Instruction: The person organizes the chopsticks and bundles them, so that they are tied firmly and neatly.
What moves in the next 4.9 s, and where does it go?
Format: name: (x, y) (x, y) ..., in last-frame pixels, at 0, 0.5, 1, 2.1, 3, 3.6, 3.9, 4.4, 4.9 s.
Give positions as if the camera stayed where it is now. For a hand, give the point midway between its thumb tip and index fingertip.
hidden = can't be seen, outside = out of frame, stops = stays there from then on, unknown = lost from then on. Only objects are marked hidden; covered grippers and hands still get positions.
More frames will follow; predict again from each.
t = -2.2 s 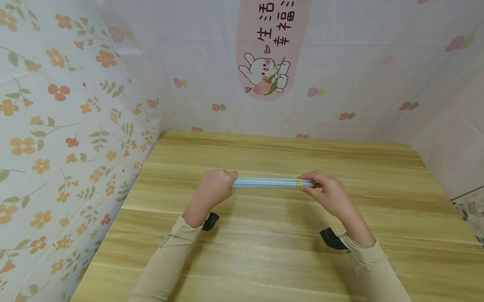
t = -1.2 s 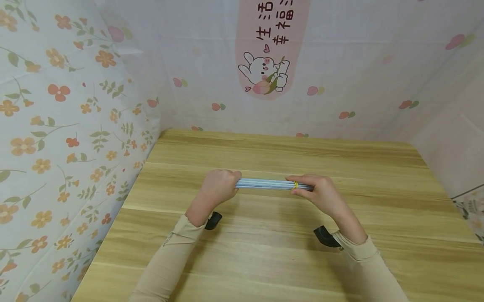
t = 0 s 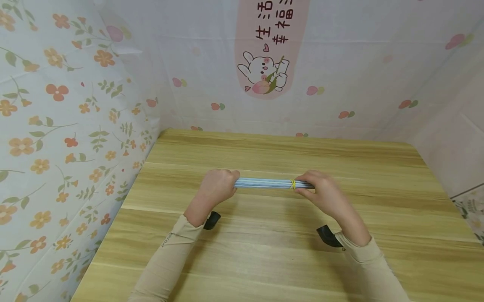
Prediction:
right hand: (298, 189) (293, 188) (288, 186) (296, 187) (290, 186) (284, 186) (287, 186) (291, 189) (287, 186)

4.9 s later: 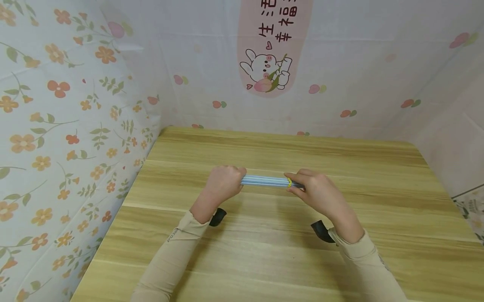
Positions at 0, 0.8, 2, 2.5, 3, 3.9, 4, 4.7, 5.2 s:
right hand: (289, 185) (283, 184) (286, 186) (279, 184) (279, 184) (284, 186) (283, 186) (275, 183) (273, 182)

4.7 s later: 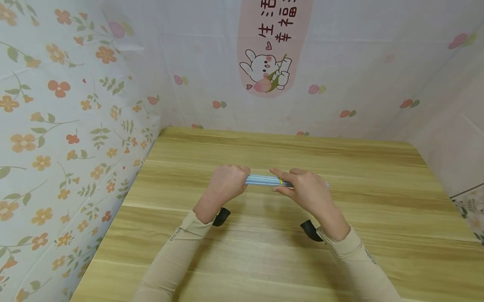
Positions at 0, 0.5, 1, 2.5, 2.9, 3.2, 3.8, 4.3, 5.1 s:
yellow rubber band: (281, 182) (281, 182) (278, 180) (277, 179) (276, 179) (276, 179) (276, 178) (274, 178) (270, 176)
right hand: (275, 183) (273, 182) (283, 184) (272, 180) (279, 182) (282, 182) (276, 181) (271, 179) (287, 181)

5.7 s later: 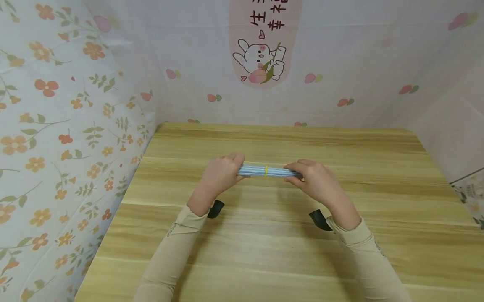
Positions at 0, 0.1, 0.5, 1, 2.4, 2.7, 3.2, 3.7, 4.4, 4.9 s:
bundle of blue chopsticks: (267, 170) (267, 170) (268, 171) (268, 171) (268, 174) (268, 178) (268, 182) (266, 185) stops
yellow rubber band: (266, 170) (266, 170) (268, 171) (269, 171) (268, 174) (269, 178) (268, 182) (267, 185) stops
left hand: (246, 172) (246, 172) (244, 175) (243, 173) (243, 174) (243, 177) (244, 182) (244, 184) stops
right hand: (288, 176) (288, 176) (289, 176) (291, 176) (294, 180) (294, 183) (292, 187) (290, 190) stops

